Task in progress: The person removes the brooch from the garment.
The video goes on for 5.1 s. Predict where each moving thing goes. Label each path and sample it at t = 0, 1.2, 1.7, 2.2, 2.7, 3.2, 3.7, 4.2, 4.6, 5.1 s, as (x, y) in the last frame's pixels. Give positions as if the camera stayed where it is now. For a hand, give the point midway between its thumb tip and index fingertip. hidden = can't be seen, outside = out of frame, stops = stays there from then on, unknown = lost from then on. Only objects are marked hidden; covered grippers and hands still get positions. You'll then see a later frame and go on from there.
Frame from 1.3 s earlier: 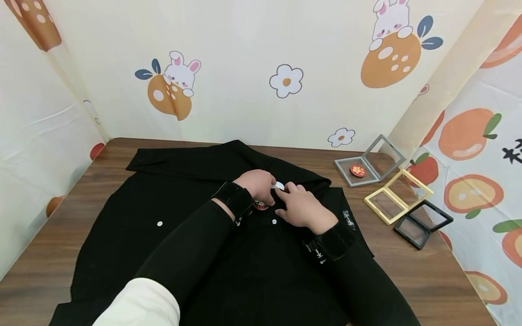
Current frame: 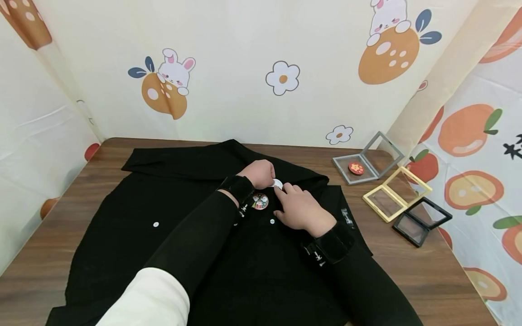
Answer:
purple and yellow round badge with white back: (277, 184) (274, 183) (272, 182) (271, 182) (270, 183) (268, 181) (261, 171) (251, 168) (251, 171) (256, 178)
left hand: (271, 182) (269, 180) (268, 180) (267, 180) (268, 179) (265, 176) (255, 169) (240, 169) (241, 174) (246, 182)
right hand: (274, 201) (275, 201) (275, 202) (275, 202) (276, 202) (277, 204) (276, 203) (262, 192) (254, 177) (256, 182)

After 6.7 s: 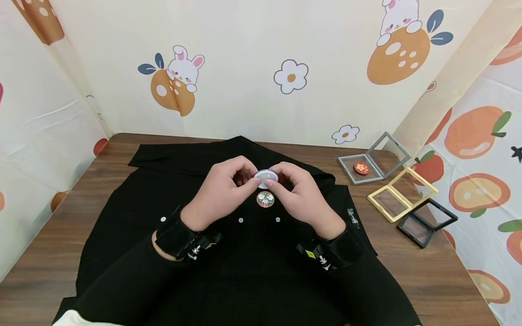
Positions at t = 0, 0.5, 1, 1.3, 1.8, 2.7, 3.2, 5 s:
purple and yellow round badge with white back: (266, 178) (267, 187) (267, 197) (269, 202) (294, 205) (387, 196) (385, 200) hidden
left hand: (258, 180) (259, 188) (260, 197) (263, 201) (253, 194) (245, 201) (244, 205) (241, 202)
right hand: (264, 182) (266, 184) (265, 198) (269, 204) (291, 211) (382, 198) (386, 204) (376, 191)

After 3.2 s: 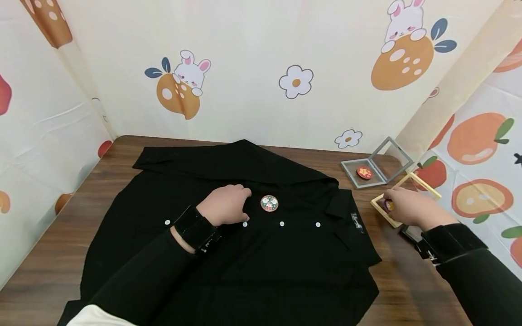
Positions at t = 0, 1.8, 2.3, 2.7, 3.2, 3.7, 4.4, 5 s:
right hand: (389, 208) (380, 195) (301, 194) (282, 198) (276, 206) stops

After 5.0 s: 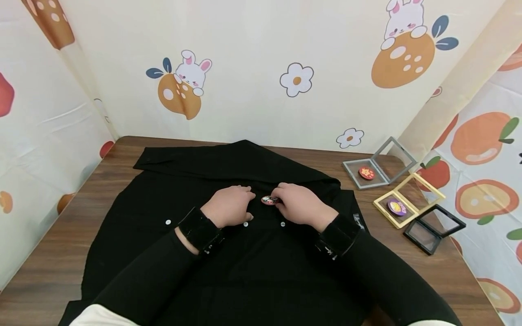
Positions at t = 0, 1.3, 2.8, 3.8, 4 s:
left hand: (253, 208) (261, 201) (259, 206) stops
right hand: (274, 204) (270, 190) (268, 200) (268, 211) (268, 210)

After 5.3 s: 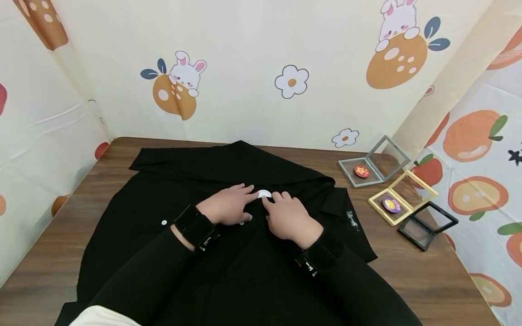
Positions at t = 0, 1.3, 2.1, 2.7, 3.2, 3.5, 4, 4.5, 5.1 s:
red and green patterned round badge with white back: (263, 194) (262, 193) (262, 192) (263, 192) (264, 193) (265, 192) (259, 192) (260, 191) (265, 175)
right hand: (263, 209) (266, 189) (268, 190) (270, 199) (270, 200) (270, 198) (270, 198) (270, 198) (267, 188)

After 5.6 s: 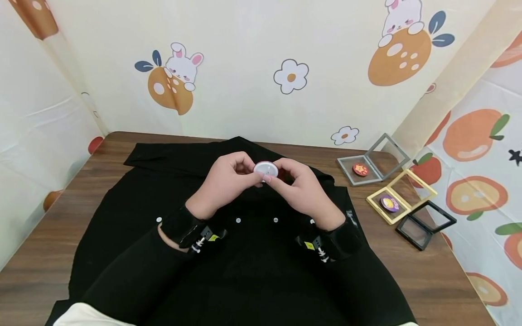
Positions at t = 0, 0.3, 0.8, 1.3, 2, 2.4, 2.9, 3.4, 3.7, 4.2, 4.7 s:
red and green patterned round badge with white back: (265, 171) (265, 172) (266, 173) (268, 175) (267, 174) (266, 175) (270, 184) (274, 202) (276, 208) (282, 202) (337, 202)
left hand: (260, 175) (259, 177) (261, 178) (261, 183) (259, 180) (258, 177) (262, 187) (266, 202) (269, 208) (269, 200) (253, 193)
right hand: (265, 177) (265, 178) (267, 177) (268, 179) (267, 176) (266, 178) (271, 181) (271, 203) (273, 209) (276, 210) (330, 205)

